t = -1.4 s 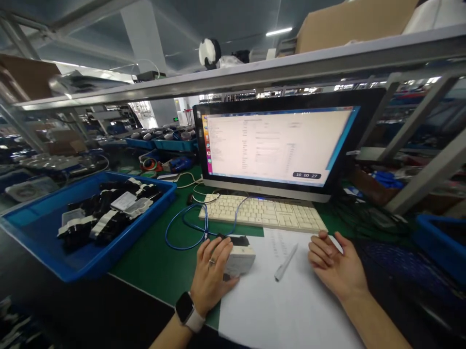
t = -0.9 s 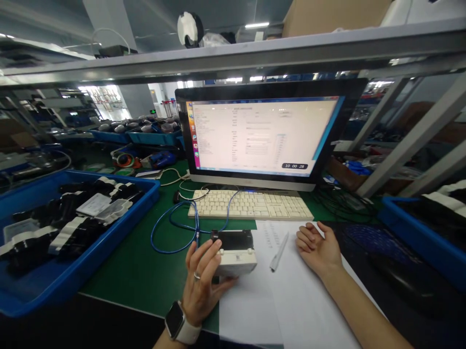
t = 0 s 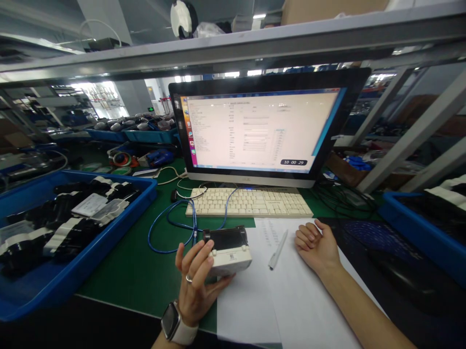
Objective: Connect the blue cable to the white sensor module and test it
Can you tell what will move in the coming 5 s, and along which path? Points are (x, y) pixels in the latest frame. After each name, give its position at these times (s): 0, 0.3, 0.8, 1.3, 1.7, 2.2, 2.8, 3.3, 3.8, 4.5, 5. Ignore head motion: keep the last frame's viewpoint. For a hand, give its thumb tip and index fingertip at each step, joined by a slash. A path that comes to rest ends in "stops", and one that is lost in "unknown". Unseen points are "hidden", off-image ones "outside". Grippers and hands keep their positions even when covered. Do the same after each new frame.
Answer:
left hand: (226, 268)/(211, 262) (227, 268)/(211, 261) (228, 261)/(209, 231) (225, 261)/(220, 243) (226, 260)/(226, 245) (227, 260)/(226, 246) (225, 259)/(225, 245) stops

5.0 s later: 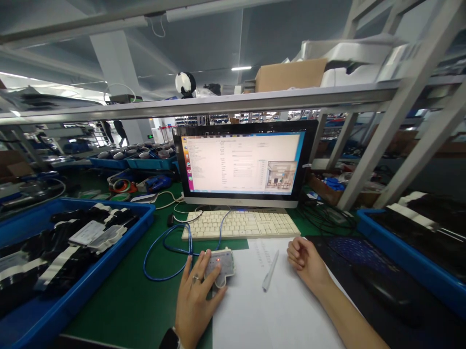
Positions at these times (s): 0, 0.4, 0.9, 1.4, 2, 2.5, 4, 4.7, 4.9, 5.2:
blue cable: (170, 248) (170, 248) (170, 248) (170, 248) (170, 248) (170, 248) (169, 249) (174, 230) (175, 227) (177, 235)
left hand: (219, 282)/(221, 265) (220, 282)/(221, 266) (220, 283)/(220, 265) (218, 283)/(220, 265) (219, 283)/(220, 264) (219, 283)/(220, 265) (192, 260)/(186, 257) (196, 249)/(191, 235) (206, 254)/(196, 237) (208, 258)/(206, 246)
right hand: (299, 239)/(301, 252) (372, 283)/(365, 265) (370, 288)/(364, 267) (374, 286)/(366, 268) (373, 287)/(367, 268) (373, 286)/(368, 267) (294, 236)/(289, 239) stops

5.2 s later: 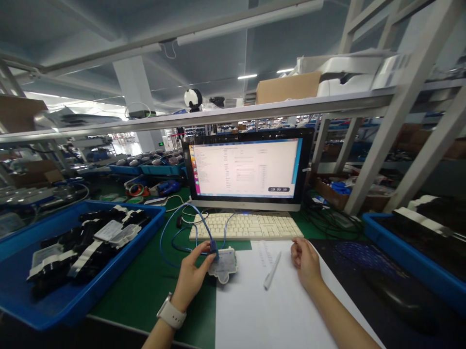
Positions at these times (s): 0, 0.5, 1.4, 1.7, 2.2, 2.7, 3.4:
blue cable: (186, 233) (183, 243) (180, 249) stops
left hand: (212, 255)/(211, 244) (211, 262)/(212, 252) (212, 268)/(215, 258) stops
right hand: (296, 237)/(293, 241) (296, 238)/(293, 242) (379, 294)/(378, 272) (384, 294)/(380, 273) (384, 294)/(381, 274) (385, 294)/(381, 273) (380, 291)/(376, 270)

